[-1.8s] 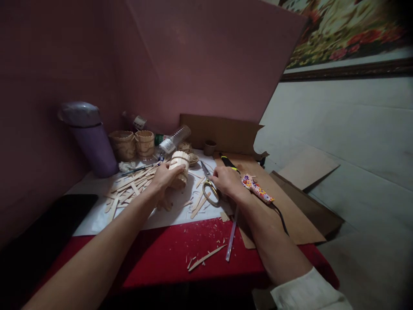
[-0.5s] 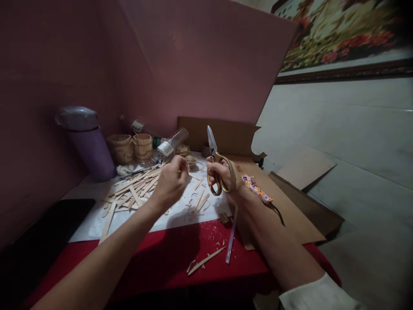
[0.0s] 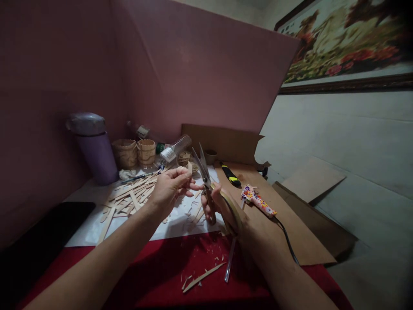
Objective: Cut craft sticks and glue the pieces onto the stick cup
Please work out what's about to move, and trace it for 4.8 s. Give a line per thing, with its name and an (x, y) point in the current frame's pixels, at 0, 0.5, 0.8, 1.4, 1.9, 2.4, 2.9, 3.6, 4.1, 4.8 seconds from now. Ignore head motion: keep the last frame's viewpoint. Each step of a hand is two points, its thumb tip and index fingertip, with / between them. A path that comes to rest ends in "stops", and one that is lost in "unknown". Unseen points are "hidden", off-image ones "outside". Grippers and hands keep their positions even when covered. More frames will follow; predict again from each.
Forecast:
gold-handled scissors: (208, 189) (203, 194) (202, 194) (202, 196) (202, 197) (200, 195) (202, 196) (203, 199) (208, 193) hidden
small craft-stick piece: (190, 168) (188, 167) (189, 169) (189, 173) (192, 175) (193, 173) (194, 176) (194, 176) (193, 177) hidden
left hand: (195, 174)/(190, 177) (194, 169)/(186, 176) (195, 171)/(187, 177) (195, 173)/(187, 180) (196, 173)/(188, 180) (196, 173)/(188, 179) (200, 176)/(190, 182) (199, 176)/(190, 183) (199, 181)/(191, 186) (192, 197)/(195, 198)
right hand: (214, 185)/(202, 192) (204, 197)/(197, 200) (204, 197)/(194, 197) (202, 199)/(195, 203) (190, 205)/(197, 207) (189, 206)/(194, 200) (193, 204)/(198, 206) (187, 206)/(198, 206) (196, 193)/(203, 199) unknown

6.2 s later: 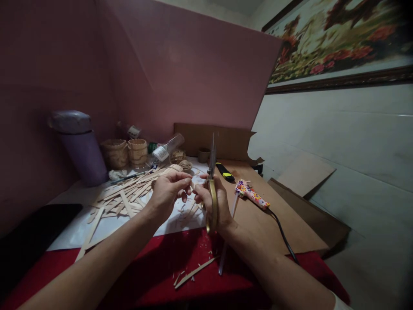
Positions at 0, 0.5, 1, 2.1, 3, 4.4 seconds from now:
gold-handled scissors: (211, 180) (218, 176) (197, 188) (192, 191) stops
small craft-stick piece: (192, 185) (196, 184) (184, 170) (179, 167) stops
left hand: (196, 180)/(192, 180) (201, 183)/(196, 188) (187, 173)/(184, 174) (184, 167)/(177, 173) (187, 168)/(180, 174) (185, 170)/(177, 176)
right hand: (195, 185)/(200, 178) (194, 184)/(205, 177) (194, 186)/(187, 192) (195, 191)/(185, 199) (178, 198)/(189, 203) (180, 196)/(183, 196)

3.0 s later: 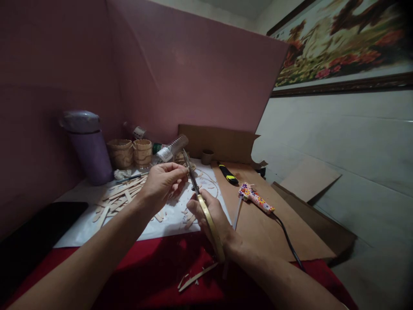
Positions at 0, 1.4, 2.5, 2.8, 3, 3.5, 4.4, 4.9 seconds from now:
gold-handled scissors: (198, 194) (198, 193) (197, 194) (209, 187) (208, 185) (221, 183) (229, 180) (230, 179)
small craft-stick piece: (188, 170) (186, 170) (187, 171) (189, 168) (192, 171) (201, 185) (200, 188) (202, 192)
left hand: (193, 169)/(186, 175) (192, 171)/(183, 177) (193, 172)/(185, 177) (193, 168)/(189, 170) (196, 173)/(191, 175) (205, 184)/(199, 185) (203, 189)/(197, 194) (206, 190)/(199, 195)
right hand: (185, 199)/(195, 205) (187, 198)/(188, 197) (182, 199)/(194, 204) (197, 183)/(201, 193) (193, 191)/(199, 190) (199, 189)/(208, 180) (205, 186)/(215, 178) (209, 180)/(215, 176)

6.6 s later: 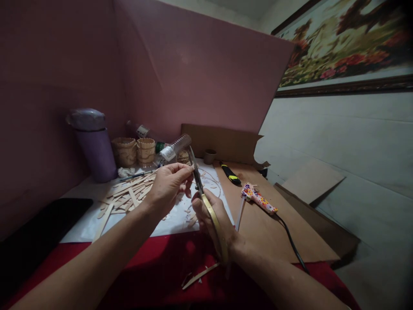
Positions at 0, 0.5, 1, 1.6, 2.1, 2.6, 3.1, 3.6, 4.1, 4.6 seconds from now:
gold-handled scissors: (202, 194) (202, 195) (202, 193) (202, 195) (201, 194) (200, 196) (214, 185) (228, 183) stops
small craft-stick piece: (192, 167) (193, 167) (192, 171) (193, 169) (189, 169) (190, 172) (196, 181) (202, 188) stops
left hand: (199, 167)/(193, 174) (199, 167)/(193, 173) (198, 171)/(190, 179) (200, 171)/(192, 177) (195, 171)/(187, 177) (196, 173)/(187, 178) (199, 176)/(195, 178) (203, 188)/(204, 186) (208, 184)/(200, 191) (208, 183)/(199, 192)
right hand: (192, 198)/(194, 203) (186, 200)/(195, 203) (194, 196)/(193, 201) (183, 202)/(196, 205) (187, 198)/(190, 200) (186, 201)/(194, 206) (200, 186)/(203, 191) (205, 188)/(213, 180) stops

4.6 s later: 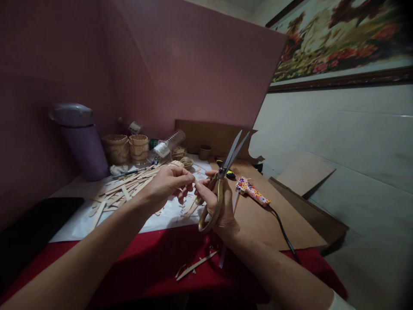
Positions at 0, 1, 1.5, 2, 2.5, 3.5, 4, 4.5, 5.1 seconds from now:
craft-stick cup tied with twine: (174, 165) (174, 165) (160, 169) (175, 135) (187, 141) (188, 145) stops
gold-handled scissors: (221, 176) (196, 176) (203, 180) hidden hidden hidden hidden hidden hidden
small craft-stick piece: (195, 182) (155, 156) (161, 164) (173, 150) (184, 165) (186, 169) (184, 168) (185, 173) (184, 169)
left hand: (200, 178)/(191, 187) (156, 154)/(152, 156) (165, 164)/(161, 166) (173, 150)/(171, 153) (183, 162)/(180, 166) (186, 166)/(182, 169) (186, 165)/(181, 170) (184, 171)/(184, 172) (183, 165)/(185, 165)
right hand: (198, 182)/(207, 176) (198, 187)/(196, 185) (168, 172)/(174, 173) (175, 173)/(187, 156) (181, 181)/(189, 162) stops

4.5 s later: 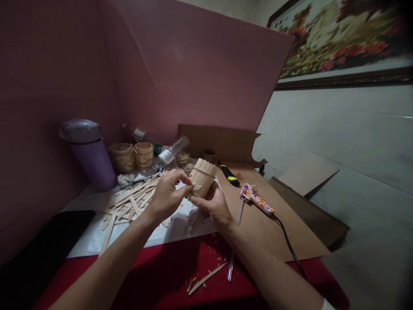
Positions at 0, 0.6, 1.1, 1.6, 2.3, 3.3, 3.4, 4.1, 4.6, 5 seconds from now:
craft-stick cup tied with twine: (201, 178) (201, 178) (202, 178) (202, 178) (201, 179) (196, 184) (196, 185) (199, 182) stops
small craft-stick piece: (194, 187) (192, 184) (189, 177) (194, 182) (189, 178) (194, 189) stops
left hand: (193, 185)/(192, 186) (192, 181)/(193, 180) (192, 177)/(188, 178) (195, 181)/(192, 182) (188, 178)/(191, 179) (190, 189)/(193, 190) (191, 190)/(192, 190) (194, 188)/(192, 186) stops

